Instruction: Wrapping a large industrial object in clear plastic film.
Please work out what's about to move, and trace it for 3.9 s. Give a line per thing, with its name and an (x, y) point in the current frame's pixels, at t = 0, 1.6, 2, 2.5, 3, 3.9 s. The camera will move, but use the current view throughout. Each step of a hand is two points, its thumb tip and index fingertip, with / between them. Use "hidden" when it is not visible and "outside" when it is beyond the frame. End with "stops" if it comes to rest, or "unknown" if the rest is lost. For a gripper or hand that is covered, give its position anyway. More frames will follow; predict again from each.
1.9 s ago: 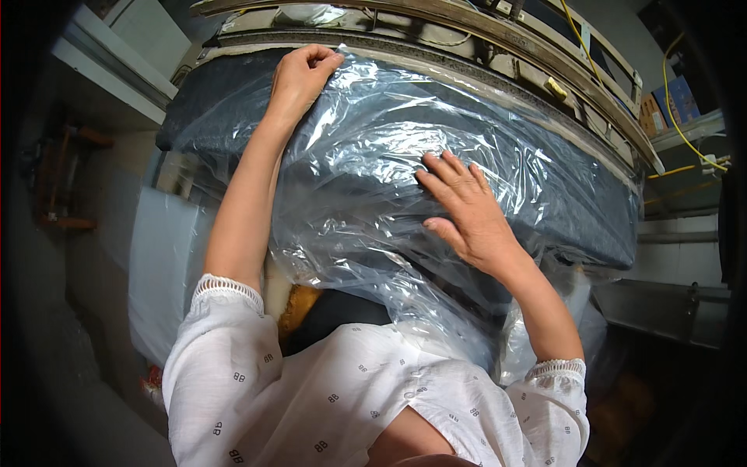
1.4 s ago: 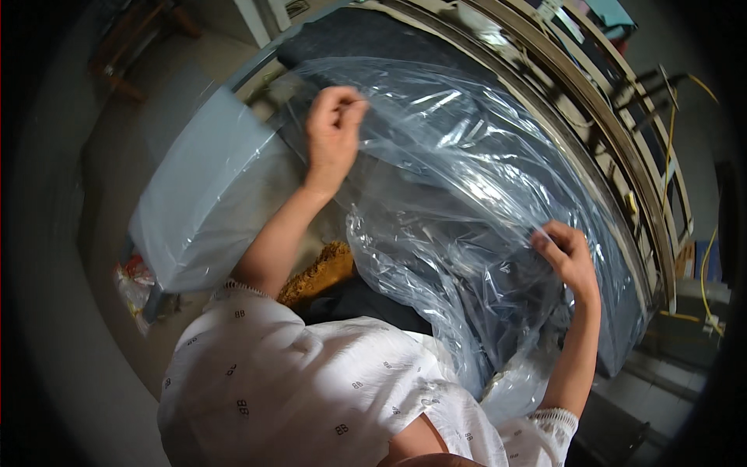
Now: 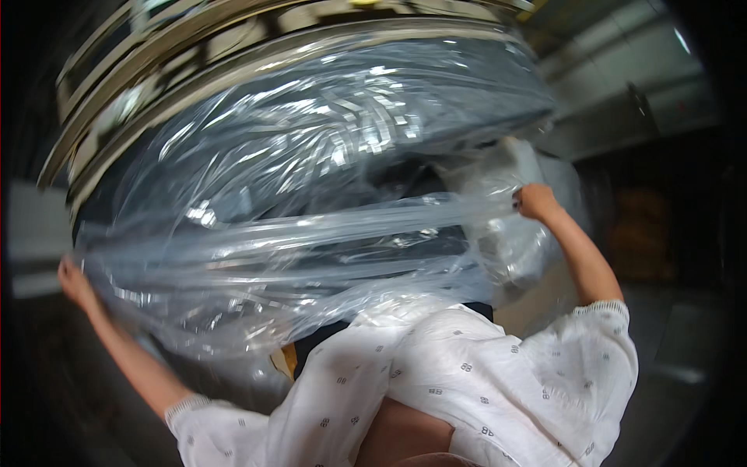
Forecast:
clear plastic film sheet: (303, 210) (345, 194) (337, 198) (345, 212) (268, 233) (293, 218)
left hand: (64, 260)/(62, 261) (56, 368)/(55, 370) (84, 412)/(83, 408) (109, 428)/(106, 422) (57, 308)/(56, 301) (66, 264)/(68, 260)
right hand: (520, 203)/(519, 199) (439, 58)/(442, 52) (424, 56)/(427, 48) (419, 57)/(419, 45) (579, 6)/outside (552, 54)/(549, 51)

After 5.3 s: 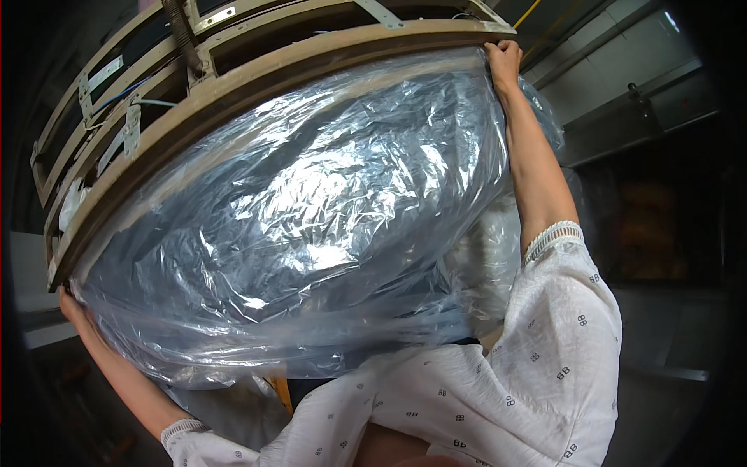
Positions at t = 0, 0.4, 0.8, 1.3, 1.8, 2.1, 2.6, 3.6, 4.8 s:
clear plastic film sheet: (309, 216) (312, 213) (342, 235) (410, 236) (411, 221) (366, 247) (372, 247) (351, 242) (353, 238)
left hand: (58, 288)/(63, 282) (57, 295)/(63, 291) (55, 334)/(48, 335) (224, 208)/(219, 206) (185, 255)/(185, 259) (124, 346)/(125, 347) (137, 353)/(136, 355) (91, 356)/(94, 340) (90, 289)/(97, 281)
right hand: (484, 42)/(494, 45) (495, 34)/(496, 41) (458, 146)/(452, 119) (523, 132)/(531, 115) (518, 83)/(519, 76) (465, 152)/(459, 116) (480, 119)/(483, 103) (493, 44)/(486, 42) (494, 76)/(491, 74)

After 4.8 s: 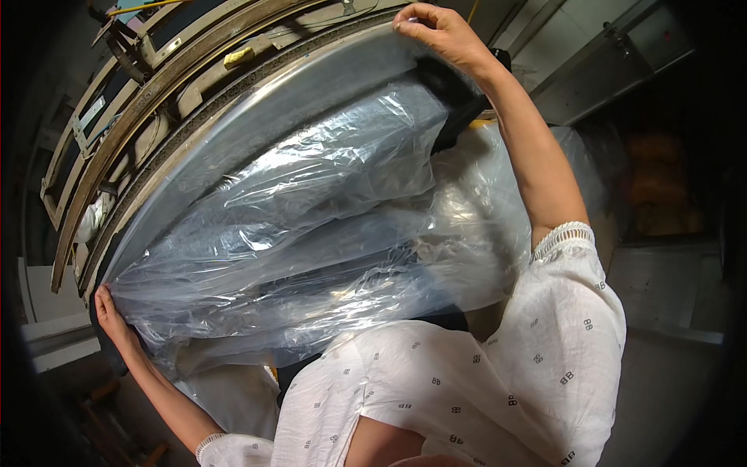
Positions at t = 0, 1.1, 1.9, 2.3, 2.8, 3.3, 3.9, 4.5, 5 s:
clear plastic film sheet: (298, 210) (266, 201) (267, 211) (302, 214) (327, 225) (325, 220) (333, 231) (364, 257) (362, 251)
left hand: (101, 290)/(107, 284) (94, 246)/(97, 249) (96, 305)/(101, 302) (109, 317)/(112, 314) (116, 325)/(113, 325) (117, 322)/(114, 320) (296, 139)/(279, 153) (373, 192)/(366, 196) (356, 178)/(358, 186)
right hand: (403, 27)/(402, 27) (381, 13)/(399, 12) (382, 66)/(388, 60) (431, 98)/(427, 79) (453, 106)/(454, 104) (461, 94)/(453, 90) (398, 199)/(386, 205) (388, 209)/(370, 197) (428, 213)/(420, 216)

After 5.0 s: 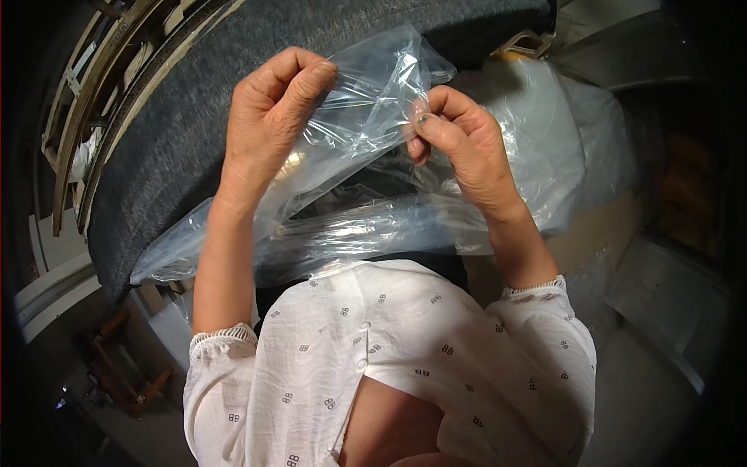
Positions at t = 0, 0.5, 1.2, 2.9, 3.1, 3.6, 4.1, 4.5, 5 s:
clear plastic film sheet: (333, 158) (211, 209) (292, 181) (185, 207) (214, 193) (257, 230) (244, 199) (224, 189) (267, 119)
left hand: (331, 68)/(337, 79) (423, 40)/(430, 32) (232, 280)/(214, 283) (215, 358)/(194, 349) (279, 347)/(259, 338) (230, 280)/(186, 259) (228, 215)/(217, 203) (196, 174)/(158, 129) (192, 101)/(196, 107)
right hand: (425, 119)/(415, 122) (333, 217)/(313, 192) (355, 49)/(336, 31) unknown

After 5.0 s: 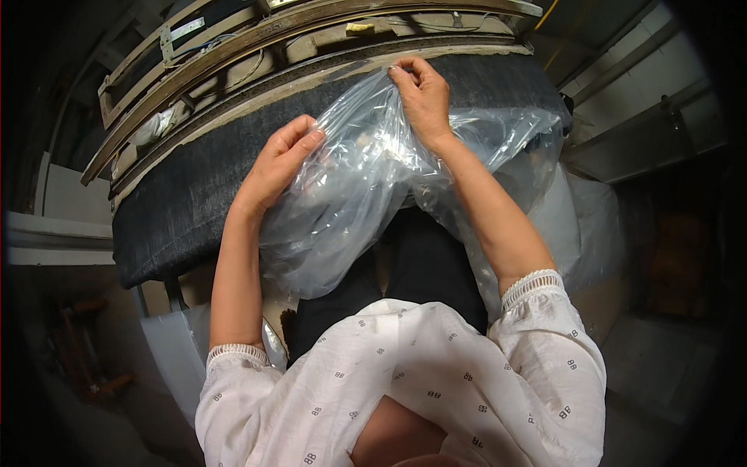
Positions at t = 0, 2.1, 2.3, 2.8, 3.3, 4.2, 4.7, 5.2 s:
clear plastic film sheet: (373, 175) (331, 179) (348, 194) (355, 232) (368, 215) (380, 269) (474, 211) (428, 191)
left hand: (318, 134)/(316, 141) (210, 154)/(223, 147) (265, 136)/(245, 96) (327, 174)/(331, 149) (106, 123)/(106, 107) (98, 229)/(95, 233) (94, 236)/(91, 239) (103, 244)/(100, 247)
right hand: (392, 69)/(393, 69) (344, 123)/(348, 115) (361, 157)/(354, 144) (388, 192)/(367, 154) (515, 263)/(515, 260) (536, 330)/(530, 318) (684, 133)/(685, 130) (534, 80)/(540, 72)

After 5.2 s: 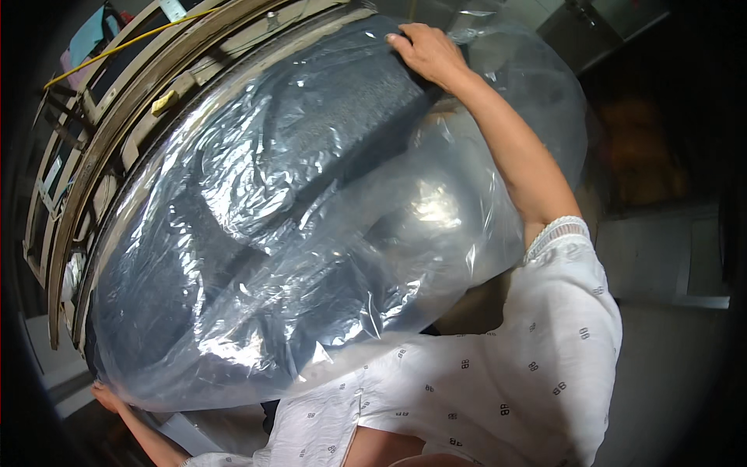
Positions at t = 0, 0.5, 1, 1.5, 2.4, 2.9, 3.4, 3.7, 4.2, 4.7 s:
clear plastic film sheet: (321, 222) (226, 303) (199, 307) (177, 387) (255, 312) (250, 263) (247, 253) (235, 262) (251, 263) (260, 269)
left hand: (92, 384)/(91, 387) (81, 351)/(80, 352) (76, 356)/(78, 354) (77, 362)/(77, 360) (79, 325)/(79, 323) (93, 379)/(91, 380) (96, 381)/(94, 380) unknown
right hand: (391, 45)/(399, 33) (339, 24)/(340, 17) (195, 370)/(182, 351) (179, 430)/(146, 338) (626, 11)/outside (365, 88)/(382, 68) (328, 76)/(326, 65) (328, 49)/(315, 35) (323, 83)/(329, 79) (293, 74)/(298, 66)

